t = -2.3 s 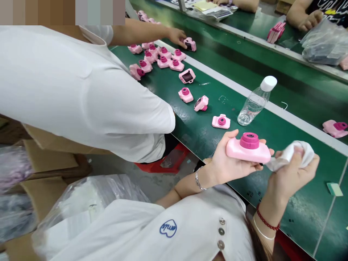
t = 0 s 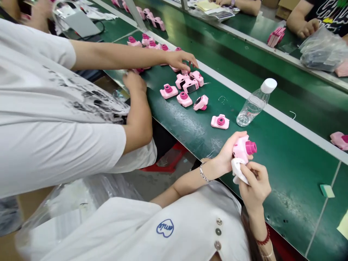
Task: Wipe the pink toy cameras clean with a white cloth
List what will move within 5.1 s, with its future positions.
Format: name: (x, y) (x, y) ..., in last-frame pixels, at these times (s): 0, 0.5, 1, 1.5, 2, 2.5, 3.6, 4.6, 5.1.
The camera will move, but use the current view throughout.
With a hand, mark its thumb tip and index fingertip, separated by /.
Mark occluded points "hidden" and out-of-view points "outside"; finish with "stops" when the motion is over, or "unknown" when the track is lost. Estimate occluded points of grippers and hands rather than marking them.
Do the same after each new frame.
pink toy camera: (243, 149) (239, 153) (249, 148) (252, 167) (242, 166) (239, 160) (258, 158) (246, 163) (251, 170)
white cloth: (239, 170) (252, 166) (252, 167) (276, 165) (257, 166) (251, 158) (246, 165) (269, 163) (284, 178)
left hand: (249, 131)/(245, 143) (246, 136)/(247, 140) (250, 130)/(248, 136) (260, 186)/(262, 153) (256, 184)/(256, 154) (249, 172)/(252, 147) (253, 171)/(256, 149) (259, 186)/(259, 149) (260, 194)/(260, 154)
right hand: (244, 170)/(235, 168) (253, 165)/(248, 159) (248, 165)/(247, 161) (277, 158)/(271, 155) (260, 165)/(252, 160) (252, 163)/(250, 150) (251, 165)/(248, 156) (269, 160)/(266, 148) (286, 172)/(274, 166)

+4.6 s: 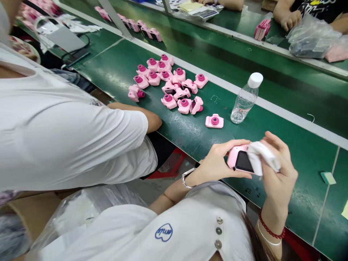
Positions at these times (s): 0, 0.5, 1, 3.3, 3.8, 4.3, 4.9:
pink toy camera: (242, 159) (247, 165) (246, 162) (323, 100) stops
pink toy camera: (214, 121) (214, 121) (214, 121) (228, 134) (240, 156) (236, 160) (229, 162)
white cloth: (263, 157) (280, 170) (279, 161) (255, 155) (259, 161) (258, 147) (253, 137)
left hand: (255, 181)/(251, 143) (255, 189)/(253, 148) (254, 184)/(251, 145) (233, 146)/(230, 123) (248, 168)/(239, 135) (242, 153)/(242, 140) (229, 157)/(232, 148)
right hand: (262, 153)/(258, 142) (281, 163)/(270, 159) (281, 152)/(275, 147) (254, 151)/(257, 150) (257, 154)/(255, 149) (257, 143)/(253, 141) (257, 134)/(255, 132)

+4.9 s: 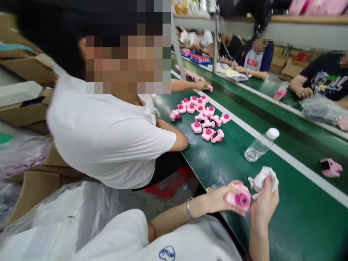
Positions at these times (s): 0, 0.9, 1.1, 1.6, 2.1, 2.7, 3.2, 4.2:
pink toy camera: (239, 198) (272, 179) (276, 184) (260, 170) (266, 179) (263, 180) (260, 187) (263, 192)
white cloth: (264, 180) (285, 207) (293, 216) (265, 205) (272, 189) (302, 212) (280, 205) (312, 219)
left hand: (241, 192)/(243, 185) (250, 168)/(265, 180) (252, 170)/(267, 185) (245, 155)/(264, 165) (253, 164)/(269, 176) (253, 168)/(268, 179) (253, 179)/(261, 187) (257, 223)/(264, 173)

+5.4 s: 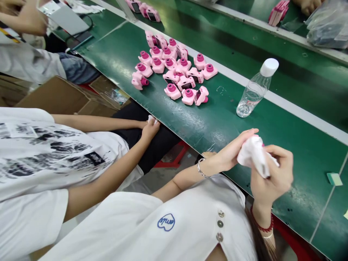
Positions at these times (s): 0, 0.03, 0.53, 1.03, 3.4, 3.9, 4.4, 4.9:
pink toy camera: (256, 144) (257, 143) (237, 147) (236, 148) (242, 141) (245, 146) (244, 141) (251, 156)
white cloth: (253, 155) (252, 154) (259, 156) (302, 172) (256, 174) (268, 180) (279, 162) (272, 157)
left hand: (254, 129)/(260, 130) (254, 129)/(260, 131) (245, 128)/(260, 136) (246, 127)/(262, 138) (241, 150)/(257, 150) (248, 152)/(260, 156) (263, 152)/(257, 154) (258, 174)/(255, 146)
right hand: (256, 155)/(253, 151) (251, 156)/(247, 152) (257, 158)/(252, 154) (308, 168)/(301, 165) (251, 163)/(251, 156) (267, 165)/(265, 171) (284, 156)/(282, 158) (273, 156)/(271, 153)

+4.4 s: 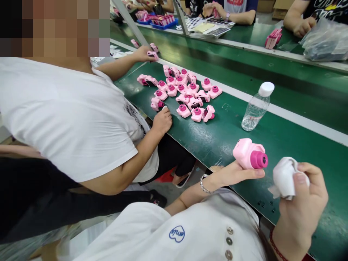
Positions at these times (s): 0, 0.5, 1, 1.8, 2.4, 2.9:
pink toy camera: (250, 155) (259, 169) (258, 172) (255, 174) (263, 164) (259, 170)
white cloth: (287, 177) (281, 171) (292, 174) (277, 166) (254, 175) (291, 164)
left hand: (269, 167)/(265, 168) (268, 190)/(262, 160) (266, 200)/(261, 158) (266, 188)/(266, 163) (265, 176)/(271, 164) (268, 194)/(264, 157)
right hand: (291, 170)/(290, 173) (281, 170)/(279, 167) (287, 172)/(294, 168) (276, 167)/(269, 157) (252, 170)/(274, 153) (295, 159)/(279, 156)

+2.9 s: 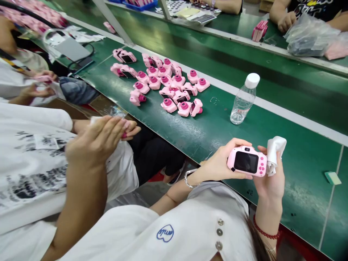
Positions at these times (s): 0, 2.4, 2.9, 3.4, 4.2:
pink toy camera: (247, 162) outside stops
white cloth: (275, 153) (270, 152) (264, 164) (267, 166) (272, 169)
clear plastic bottle with white cap: (244, 100) (244, 100) (244, 100) (264, 134) (256, 128)
right hand: (279, 149)/(264, 147) (270, 147)/(274, 148) (268, 160)/(263, 157) unknown

